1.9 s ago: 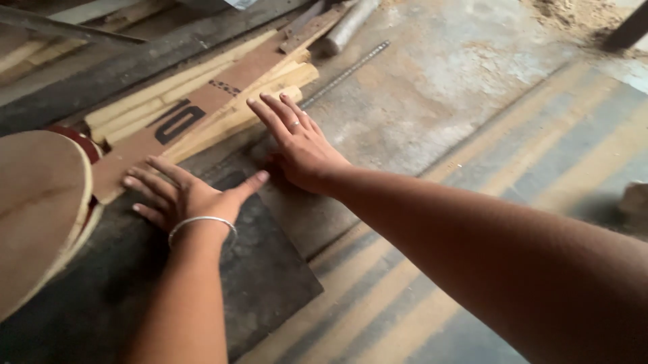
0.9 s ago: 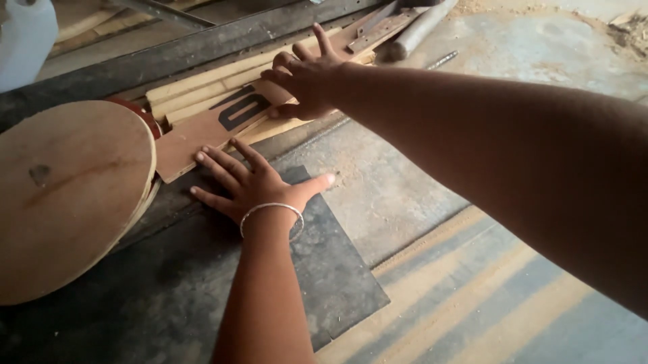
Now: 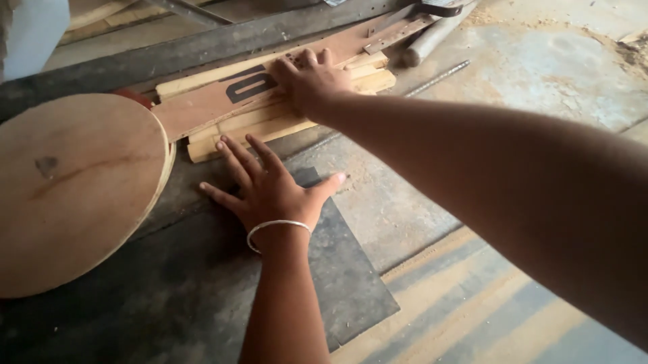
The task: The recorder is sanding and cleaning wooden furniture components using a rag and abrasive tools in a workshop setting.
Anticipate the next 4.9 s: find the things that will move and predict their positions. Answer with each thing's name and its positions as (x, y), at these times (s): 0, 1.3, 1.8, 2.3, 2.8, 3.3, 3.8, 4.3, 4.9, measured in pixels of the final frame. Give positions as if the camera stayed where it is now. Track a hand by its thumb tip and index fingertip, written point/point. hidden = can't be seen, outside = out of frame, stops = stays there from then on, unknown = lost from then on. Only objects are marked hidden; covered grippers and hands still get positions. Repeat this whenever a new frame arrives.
left hand: (343, 180)/(245, 135) (313, 183)/(240, 144) (302, 205)/(276, 154) (426, 291)/(426, 209) outside outside outside outside outside
right hand: (288, 90)/(272, 64) (289, 159)/(281, 136) (293, 196)/(287, 190) (414, 287)/(411, 225) outside outside outside outside outside

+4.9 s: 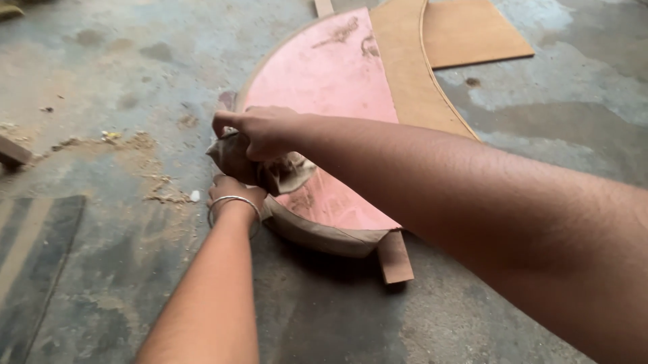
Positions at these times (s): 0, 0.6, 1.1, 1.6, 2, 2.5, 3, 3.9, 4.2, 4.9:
crumpled beige rag: (258, 167) (243, 182) (133, 322) outside (125, 350) (131, 341) (128, 287) (98, 363) (82, 307) (93, 321)
thin brown wooden stick: (221, 182) (232, 211) (171, 229) (119, 329) outside outside outside outside outside outside
left hand: (259, 191)/(219, 180) (241, 213)/(225, 215) (131, 344)/(113, 344) outside outside outside outside outside outside outside
right hand: (253, 154)/(219, 137) (226, 175)/(199, 160) (111, 331)/(69, 321) outside (118, 344)/(85, 345) (144, 341)/(90, 337) (105, 279)/(78, 269) (71, 359)/(67, 339) (65, 282)/(55, 271) (86, 315)/(71, 304)

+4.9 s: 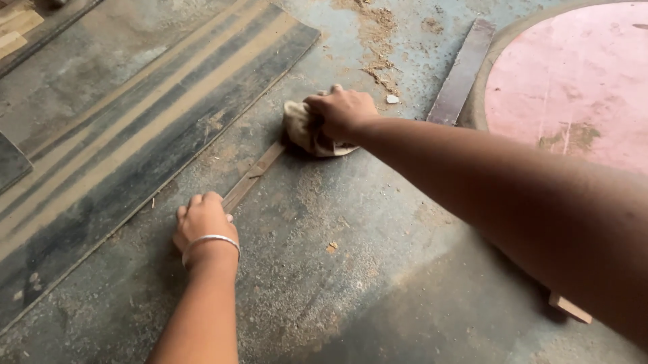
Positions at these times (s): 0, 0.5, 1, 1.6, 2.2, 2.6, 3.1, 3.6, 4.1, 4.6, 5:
crumpled beige rag: (314, 131) (316, 166) (360, 161) stops
thin brown wooden stick: (265, 162) (253, 142) (258, 121) (241, 90) (200, 101) (130, 76) (45, 72) (26, 87) outside outside outside
left hand: (225, 218)/(218, 205) (231, 202)/(220, 190) (209, 163)/(203, 144) (168, 132)/(158, 116) (104, 144)/(99, 131) (28, 125)/(33, 106) outside outside outside outside outside
right hand: (315, 124)/(306, 109) (298, 138)/(282, 129) (312, 111)/(279, 70) (251, 100)/(235, 73) (201, 105)/(194, 90) (111, 69)/(118, 70) (36, 43)/(37, 50) (10, 58)/(11, 64) outside outside outside

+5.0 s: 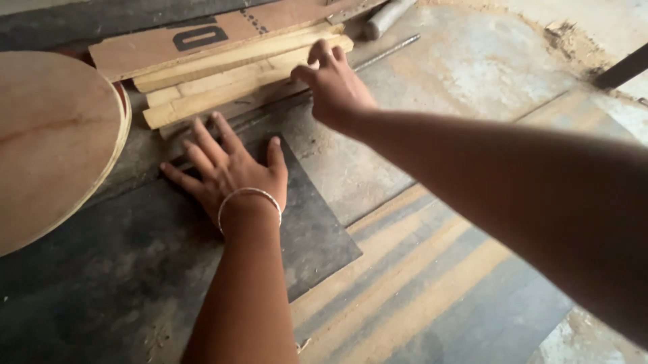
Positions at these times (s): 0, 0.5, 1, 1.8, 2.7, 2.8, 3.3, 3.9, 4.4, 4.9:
left hand: (274, 142)/(211, 113) (274, 148)/(218, 130) (271, 149)/(218, 133) (284, 151)/(234, 119) (440, 221)/(437, 129) (470, 234)/(474, 136) (638, 317)/outside outside outside/(617, 342) outside
right hand: (321, 87)/(294, 80) (316, 123)/(300, 90) (329, 107)/(325, 53) (342, 101)/(323, 86) (411, 197)/(400, 149) (446, 219)/(439, 164) (594, 281)/(576, 227) outside outside outside

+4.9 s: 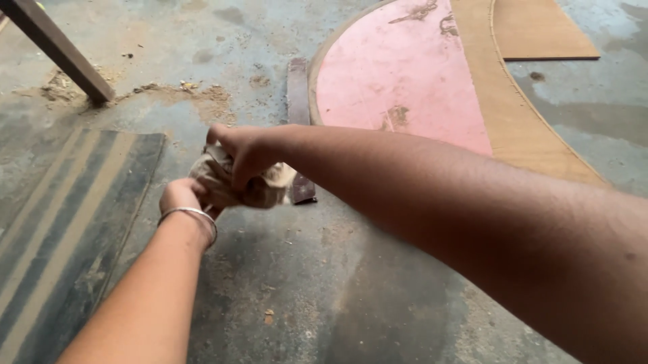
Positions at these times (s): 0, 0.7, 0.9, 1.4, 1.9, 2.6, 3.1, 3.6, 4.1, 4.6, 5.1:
crumpled beige rag: (243, 180) (311, 123) (340, 114) (358, 114) (342, 123) (257, 201) (170, 287) (166, 340) (112, 337) (137, 311) (145, 308)
long dark maroon flexible strip: (298, 116) (298, 116) (298, 116) (306, 123) (301, 125) (248, 122) (221, 163) (243, 227) (222, 241) (211, 247) (200, 254)
left hand: (199, 185)/(200, 181) (299, 168)/(262, 146) (318, 175)/(278, 153) (327, 185)/(294, 165) (304, 161)/(299, 172) (178, 218)/(186, 216) (104, 288)/(115, 281) (133, 310)/(143, 301) (158, 353)/(123, 312) (154, 358)/(117, 314) (112, 357)/(88, 337)
right hand: (241, 194)/(207, 145) (299, 124)/(271, 97) (321, 117)/(304, 83) (338, 118)/(325, 94) (324, 124)/(318, 106) (252, 197)/(214, 179) (180, 278)/(132, 258) (162, 339)/(143, 307) (116, 334)/(116, 296) (141, 307)/(135, 279) (181, 304)/(149, 281)

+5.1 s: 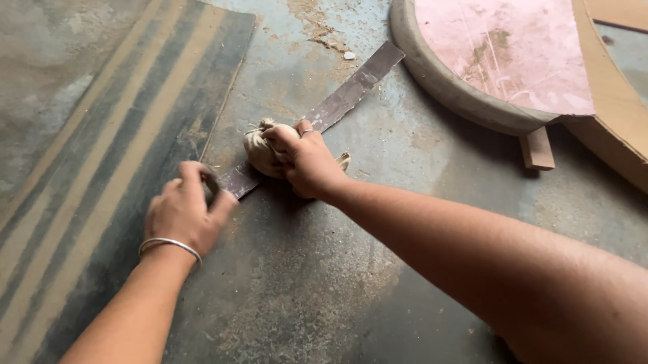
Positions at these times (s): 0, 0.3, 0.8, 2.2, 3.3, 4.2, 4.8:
crumpled beige rag: (271, 152) (264, 153) (289, 140) (310, 132) (317, 127) (309, 55) (234, 153)
long dark maroon flexible strip: (314, 121) (315, 122) (324, 111) (328, 107) (344, 106) (278, 133) (232, 116)
left hand: (225, 196)/(200, 176) (216, 200)/(196, 172) (239, 211)/(215, 187) (286, 169)/(278, 155) (286, 188)/(271, 166) (249, 164)/(248, 151) (228, 212)/(200, 169)
right hand: (285, 166)/(265, 135) (266, 168)/(251, 138) (278, 146)/(270, 123) (316, 149)/(301, 125) (312, 138)/(311, 114) (311, 74)/(299, 43) (250, 167)/(226, 141)

